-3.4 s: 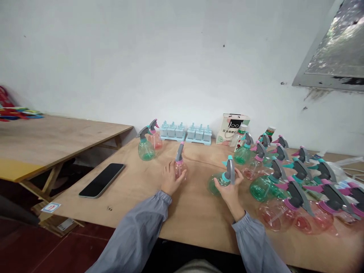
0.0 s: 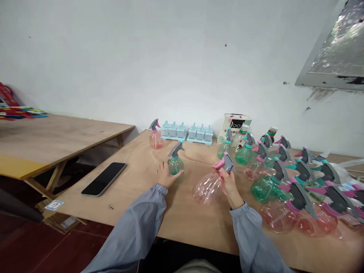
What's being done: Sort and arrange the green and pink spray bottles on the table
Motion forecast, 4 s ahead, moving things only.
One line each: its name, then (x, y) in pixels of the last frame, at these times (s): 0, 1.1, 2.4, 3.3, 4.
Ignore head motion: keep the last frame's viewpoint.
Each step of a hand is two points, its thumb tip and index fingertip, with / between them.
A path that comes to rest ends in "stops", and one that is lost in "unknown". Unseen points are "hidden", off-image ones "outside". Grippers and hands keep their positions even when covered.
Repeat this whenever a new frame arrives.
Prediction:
pink spray bottle: (209, 186) (238, 161) stops
green spray bottle: (176, 162) (179, 165) (206, 183) (208, 190) (211, 187)
pink spray bottle: (156, 137) (156, 137) (159, 139) (179, 173) (179, 174)
left hand: (181, 170)/(169, 160) (184, 172)/(175, 158) (162, 135)/(160, 133) (178, 170)/(183, 163) (178, 170)/(183, 162)
right hand: (219, 166)/(218, 167) (231, 160)/(243, 154) (204, 174)/(212, 160) (214, 169)/(212, 170) (217, 170)/(216, 168)

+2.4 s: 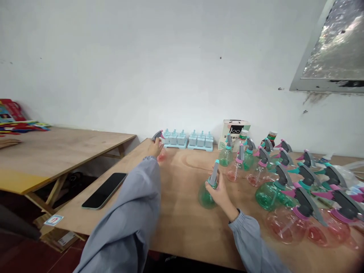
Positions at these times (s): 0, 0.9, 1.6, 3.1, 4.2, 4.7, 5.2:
green spray bottle: (209, 191) (211, 198) (214, 195) (244, 190) stops
pink spray bottle: (159, 148) (180, 182) (180, 183) (183, 185) (196, 194) (196, 200) (197, 196)
left hand: (163, 144)/(160, 141) (179, 178)/(184, 171) (179, 178)/(184, 170) (187, 176)/(188, 158) (196, 177)/(193, 174) (196, 182)/(195, 176) (195, 178)/(194, 176)
right hand: (206, 182)/(214, 167) (216, 176)/(214, 177) (218, 176)/(218, 175) (234, 185)/(252, 175) (233, 187)/(249, 179) stops

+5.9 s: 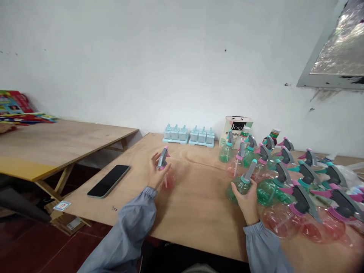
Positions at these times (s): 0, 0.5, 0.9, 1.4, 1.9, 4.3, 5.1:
pink spray bottle: (237, 165) (237, 165) (237, 165) (237, 165) (237, 165) (236, 166) (227, 171)
green spray bottle: (241, 187) (239, 187) (237, 187) (205, 188) (193, 185) (149, 164) (149, 154)
pink spray bottle: (166, 174) (163, 160) (162, 151) (160, 141) stops
right hand: (232, 183)/(246, 177) (232, 183)/(246, 177) (234, 185)/(243, 179) (203, 189)/(205, 178) (232, 174)/(243, 166) (226, 170)/(244, 164) (221, 175)/(231, 168)

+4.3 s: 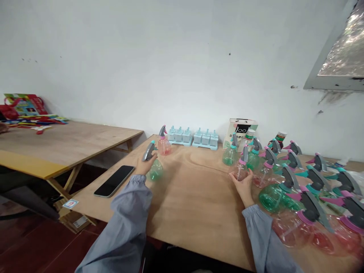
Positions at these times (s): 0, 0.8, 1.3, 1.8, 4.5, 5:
green spray bottle: (230, 153) (230, 153) (230, 153) (230, 153) (235, 190) (234, 190)
pink spray bottle: (241, 170) (231, 174) (223, 182) (202, 185) (149, 174) (143, 171)
green spray bottle: (154, 166) (154, 156) (156, 152) stops
left hand: (158, 153)/(156, 148) (158, 158)/(147, 153) (163, 154)/(148, 148) (210, 185)/(207, 168) (156, 159)/(151, 150) (148, 172)/(138, 165)
right hand: (230, 173)/(249, 168) (225, 179)/(235, 172) (215, 189)/(227, 181) (211, 186)/(218, 175) (229, 198)/(241, 186) (229, 198)/(240, 186)

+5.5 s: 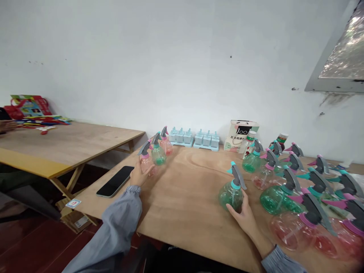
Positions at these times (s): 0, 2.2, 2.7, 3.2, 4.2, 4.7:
green spray bottle: (232, 193) (210, 205) (205, 195) (200, 192) (195, 199) (194, 198)
pink spray bottle: (293, 227) hidden (246, 204) (234, 197) stops
left hand: (155, 163)/(141, 154) (222, 198)/(216, 174) (214, 186)/(211, 173) (208, 179)/(207, 170) (202, 171)/(201, 181) (204, 174)/(201, 177)

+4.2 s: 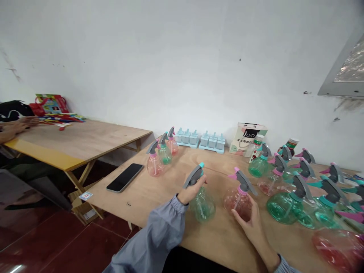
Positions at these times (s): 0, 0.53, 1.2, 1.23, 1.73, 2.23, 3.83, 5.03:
green spray bottle: (201, 199) (200, 198) (141, 178) (139, 177) (141, 176) (146, 174) stops
pink spray bottle: (239, 200) (238, 201) (238, 202) (239, 202) (239, 201) (235, 202) (196, 194) (188, 183)
green spray bottle: (286, 205) (286, 205) (286, 205) (286, 205) (286, 205) (286, 205) hidden (248, 207)
left hand: (208, 173)/(206, 182) (210, 176)/(207, 178) (151, 157)/(144, 160) (149, 158)/(143, 159) (143, 157)/(138, 157) (144, 164)/(145, 155) (197, 166)/(198, 170) (193, 172)/(186, 158)

